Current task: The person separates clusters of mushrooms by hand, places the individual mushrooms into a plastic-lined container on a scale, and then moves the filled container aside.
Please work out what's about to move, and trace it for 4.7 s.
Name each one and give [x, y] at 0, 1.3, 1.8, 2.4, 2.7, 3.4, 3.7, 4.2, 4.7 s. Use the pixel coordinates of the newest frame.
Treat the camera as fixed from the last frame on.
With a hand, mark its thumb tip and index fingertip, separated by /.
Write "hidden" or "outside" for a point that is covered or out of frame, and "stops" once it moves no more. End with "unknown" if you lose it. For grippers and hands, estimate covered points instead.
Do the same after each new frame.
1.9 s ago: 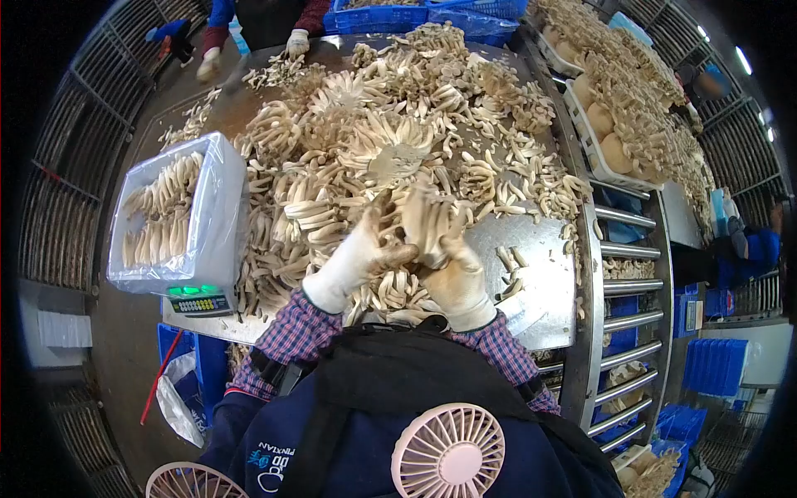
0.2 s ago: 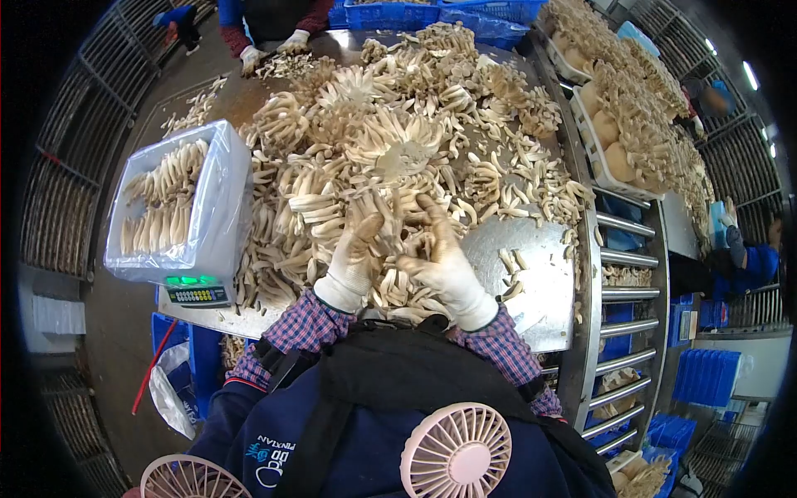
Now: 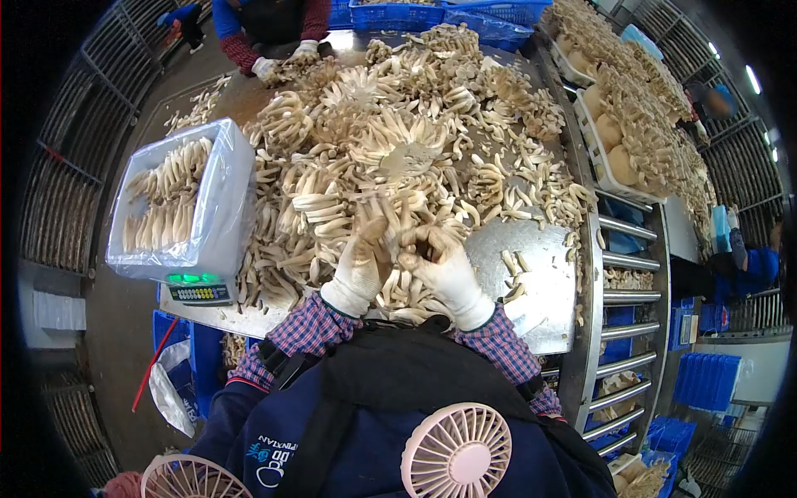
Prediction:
small bunch of long-stemmed mushrooms: [375, 224] [449, 229] [400, 228] [340, 246] [296, 245] [157, 217] [114, 190] [132, 182] [117, 174]
left hand: [375, 219]/[385, 195] [426, 276]/[431, 256] [391, 237]/[378, 205] [309, 237]/[320, 221] [297, 234]/[290, 198] [146, 225]/[158, 191] [94, 187]/[102, 168] [130, 185]/[132, 182] [116, 175]/[118, 159]
right hand: [399, 267]/[401, 246] [459, 231]/[448, 218] [393, 255]/[400, 213] [368, 249]/[364, 230] [313, 262]/[305, 247] [161, 238]/[165, 209] [131, 168]/[140, 149] [139, 186]/[131, 180] [151, 154]/[144, 144]

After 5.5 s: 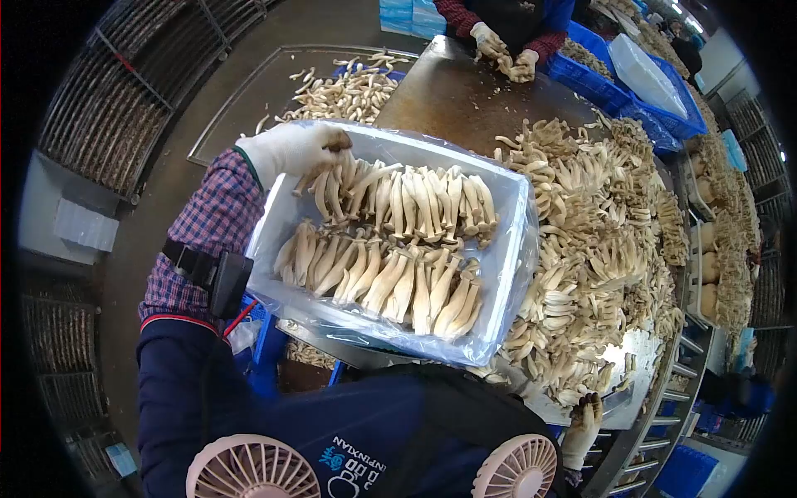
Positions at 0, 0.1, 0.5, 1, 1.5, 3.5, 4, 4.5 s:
large fan-shaped mushroom cluster: [615, 259] [615, 259] [615, 259] [615, 259] [615, 259] [615, 259] [615, 259] [636, 282]
mushroom cluster with thick stems and brown caps: hidden hidden hidden hidden hidden [680, 221] [651, 196] [610, 241]
left hand: [343, 162]/[340, 150] [334, 144]/[331, 134] [324, 178]/[314, 153] [349, 159]/[334, 150] [348, 152]/[329, 141] [622, 299]/[610, 277] [576, 270]/[569, 260] [643, 293]/[627, 266]
right hand: [585, 406]/[589, 394] [587, 410]/[590, 398] [584, 405]/[588, 393] [578, 403]/[581, 391] [573, 404]/[577, 393] [647, 309]/[651, 291] [651, 208]/[644, 207] [655, 288]/[655, 273]

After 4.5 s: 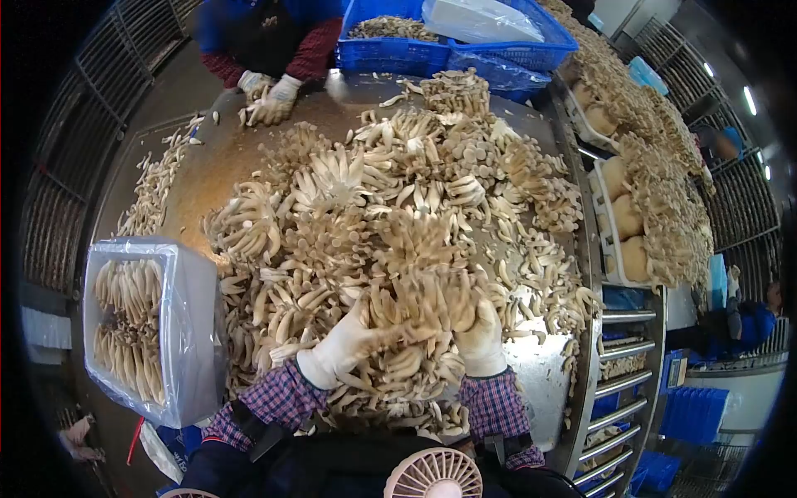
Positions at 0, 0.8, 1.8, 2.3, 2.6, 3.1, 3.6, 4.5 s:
large fan-shaped mushroom cluster: [421, 303] [424, 345] [451, 352] stops
mushroom cluster with thick stems and brown caps: [416, 237] [416, 237] [422, 237] [412, 303] [374, 339] [351, 357] [364, 382] [420, 373]
left hand: [395, 331]/[388, 286] [375, 384]/[369, 338] [423, 271]/[396, 235] [404, 357]/[354, 289] [332, 390]/[331, 345] [302, 420]/[304, 352] [340, 454]/[323, 442] [342, 425]/[318, 390]
right hand: [465, 300]/[464, 276] [500, 362]/[499, 338] [445, 254]/[447, 233] [436, 340]/[468, 289] [407, 383]/[407, 377] [332, 423]/[366, 341] [375, 418]/[383, 377] [423, 440]/[430, 387]

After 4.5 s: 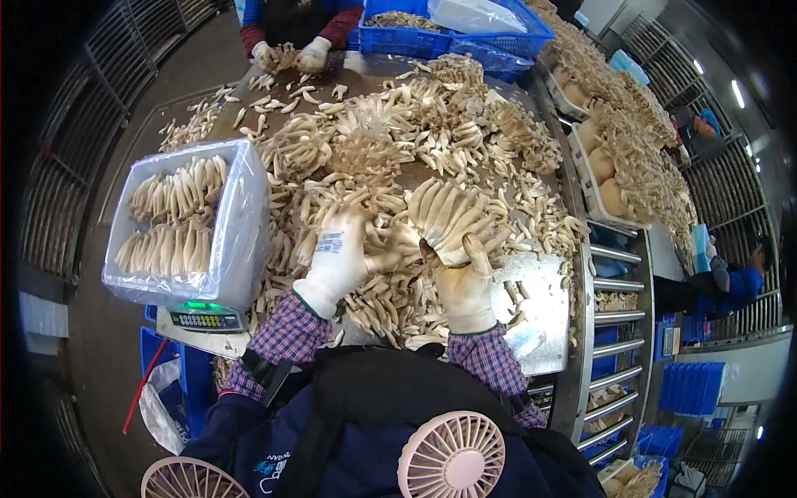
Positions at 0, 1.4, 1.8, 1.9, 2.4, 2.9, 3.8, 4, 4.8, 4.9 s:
mushroom cluster with thick stems and brown caps: [453, 219] [450, 237] [459, 235] [461, 236] [464, 241] [440, 234] [431, 246] [439, 247] [445, 258] [436, 262]
left hand: [396, 254]/[376, 224] [420, 238]/[404, 209] [396, 249]/[387, 228] [390, 239]/[373, 212] [408, 251]/[385, 198] [429, 256]/[421, 237] [418, 260]/[412, 220] [393, 236]/[392, 217] [388, 240]/[372, 215] [394, 246]/[380, 225]
right hand: [469, 239]/[466, 209] [454, 263]/[455, 218] [474, 258]/[460, 221] [478, 260]/[463, 222] [486, 271]/[461, 224] [431, 275]/[438, 214] [434, 284]/[428, 240] [451, 273]/[454, 236] [478, 260]/[448, 220] [456, 270]/[430, 229]

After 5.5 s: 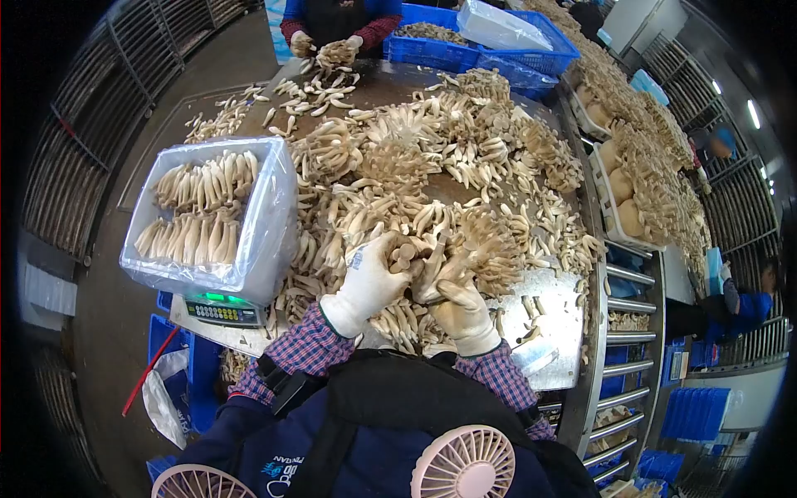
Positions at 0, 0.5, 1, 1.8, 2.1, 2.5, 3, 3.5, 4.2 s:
large fan-shaped mushroom cluster: [486, 250] [486, 250] [486, 250] [486, 250] [486, 250] [486, 250] [486, 250] [486, 250] [464, 175]
mushroom cluster with thick stems and brown caps: [421, 264] [402, 262] [351, 255] [160, 232] [147, 230] [147, 229] [147, 233] hidden hidden
left hand: [416, 264]/[407, 250] [409, 269]/[389, 229] [352, 262]/[343, 222] [162, 227]/[152, 205] [147, 234]/[151, 213] [141, 241]/[142, 222] [141, 234]/[138, 229] [388, 350]/[412, 352] [411, 281]/[428, 274]
right hand: [444, 289]/[440, 239] [415, 286]/[422, 270] [389, 276]/[379, 268] [185, 174]/[178, 161] [179, 183]/[165, 184] [212, 172]/[199, 154] [485, 338]/[499, 324] [486, 325]/[472, 320] [455, 208]/[464, 201]

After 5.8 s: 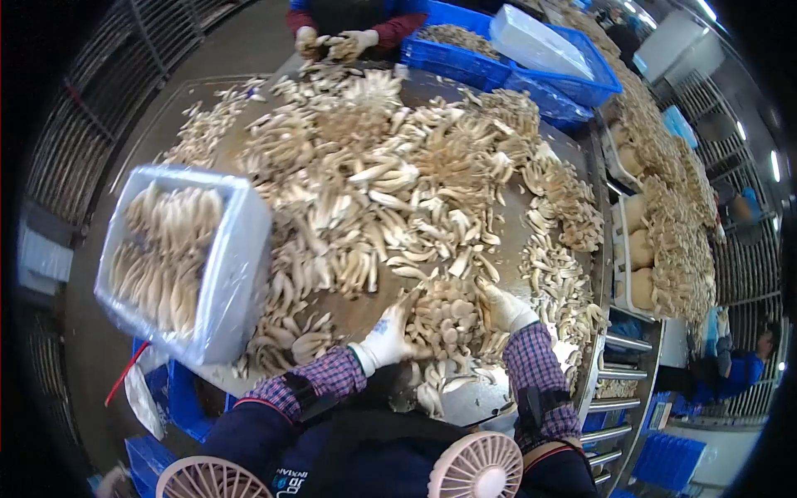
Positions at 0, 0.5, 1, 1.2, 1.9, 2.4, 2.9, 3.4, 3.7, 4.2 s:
round mushroom cluster with grey-brown caps: [446, 315] [414, 326] [420, 369] [412, 389] [465, 359] [430, 369] [439, 387] [461, 376] [443, 393] [434, 393]
left hand: [429, 352]/[414, 291] [369, 350]/[375, 306] [385, 416]/[375, 357] [390, 427]/[395, 372] [377, 367]/[359, 317] [418, 390]/[402, 338] [413, 394]/[398, 342] [406, 397]/[390, 355] [420, 419]/[417, 389] [419, 405]/[415, 370]
right hand: [476, 284]/[465, 284] [482, 338]/[442, 306] [467, 378]/[460, 347] [448, 397]/[427, 357] [499, 387]/[481, 351] [438, 393]/[456, 357] [460, 406]/[457, 360] [495, 398]/[470, 353] [443, 412]/[455, 367] [461, 406]/[446, 361]

